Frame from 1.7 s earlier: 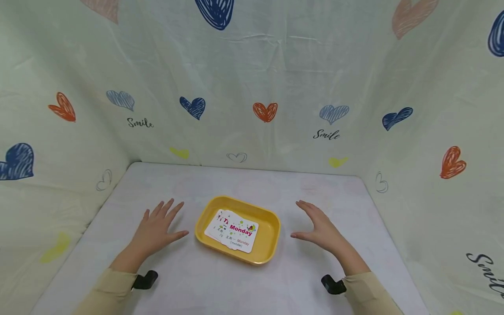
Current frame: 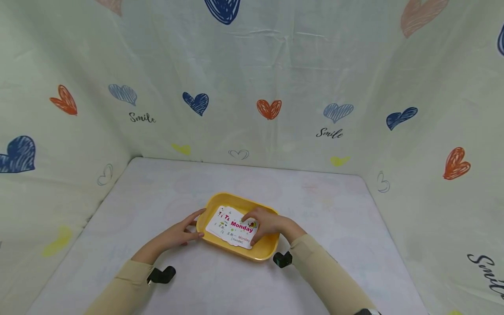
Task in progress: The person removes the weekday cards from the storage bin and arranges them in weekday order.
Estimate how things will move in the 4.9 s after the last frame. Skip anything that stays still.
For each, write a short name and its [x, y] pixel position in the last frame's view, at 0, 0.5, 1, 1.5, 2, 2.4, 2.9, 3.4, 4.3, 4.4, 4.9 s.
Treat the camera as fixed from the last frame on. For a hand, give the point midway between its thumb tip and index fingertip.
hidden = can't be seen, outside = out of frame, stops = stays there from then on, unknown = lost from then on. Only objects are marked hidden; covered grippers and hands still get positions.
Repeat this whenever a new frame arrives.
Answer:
Monday card: [240, 232] [238, 234] [239, 233] [236, 233] [236, 232] [245, 227] [261, 215] [284, 209] [298, 202] stops
right hand: [242, 236] [242, 237] [246, 232] [245, 229] [244, 226] [253, 220] [270, 207] [290, 198] [301, 194] stops

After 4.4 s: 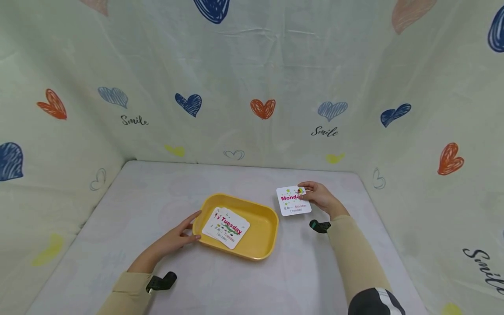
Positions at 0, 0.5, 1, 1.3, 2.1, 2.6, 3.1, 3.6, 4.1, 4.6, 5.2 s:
right hand: [297, 193] [297, 193] [298, 192] [298, 192] [298, 191] [294, 183] [277, 178] [255, 185] [235, 206] [226, 222] [222, 230]

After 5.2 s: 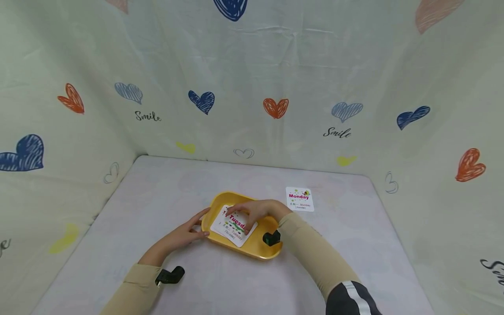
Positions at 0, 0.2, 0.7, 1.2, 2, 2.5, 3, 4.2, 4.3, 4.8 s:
right hand: [231, 227] [230, 229] [231, 232] [232, 231] [232, 226] [229, 227] [229, 228] [231, 222] [232, 222] [242, 217]

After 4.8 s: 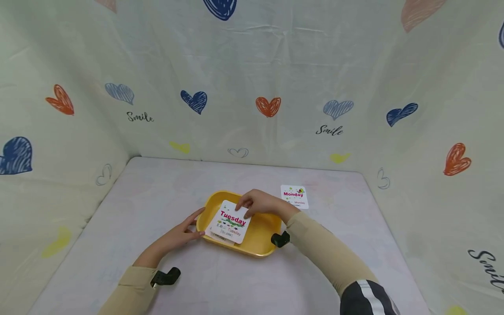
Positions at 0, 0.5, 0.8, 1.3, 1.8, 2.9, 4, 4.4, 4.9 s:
Tuesday card: [231, 222] [247, 214] [258, 213] [280, 207] [301, 201] [323, 197] stops
right hand: [236, 216] [249, 208] [261, 205] [282, 204] [302, 196] [329, 194] stops

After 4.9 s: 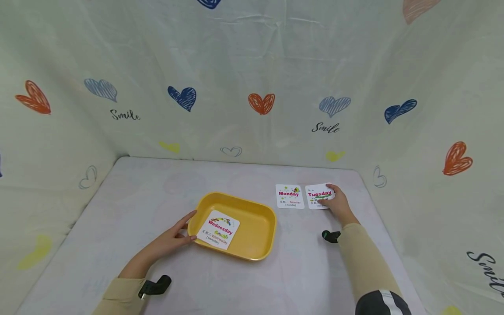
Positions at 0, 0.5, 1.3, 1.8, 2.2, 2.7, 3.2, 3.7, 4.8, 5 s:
right hand: [324, 194] [323, 196] [321, 192] [296, 193] [276, 200] [253, 207] [234, 220] [229, 224] [224, 230] [223, 230]

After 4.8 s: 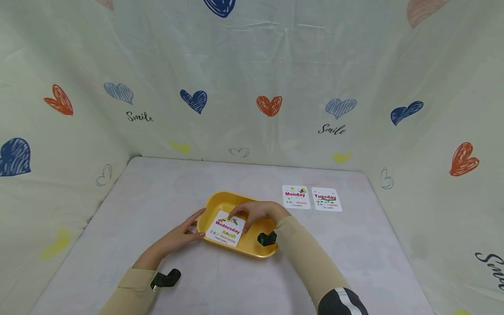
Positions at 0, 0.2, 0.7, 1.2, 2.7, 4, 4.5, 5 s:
Wednesday card: [225, 228] [226, 229] [225, 229] [225, 228] [233, 228] [255, 221] [268, 217] [284, 215]
right hand: [232, 228] [231, 228] [229, 226] [230, 223] [238, 219] [257, 206] [271, 205] [287, 203]

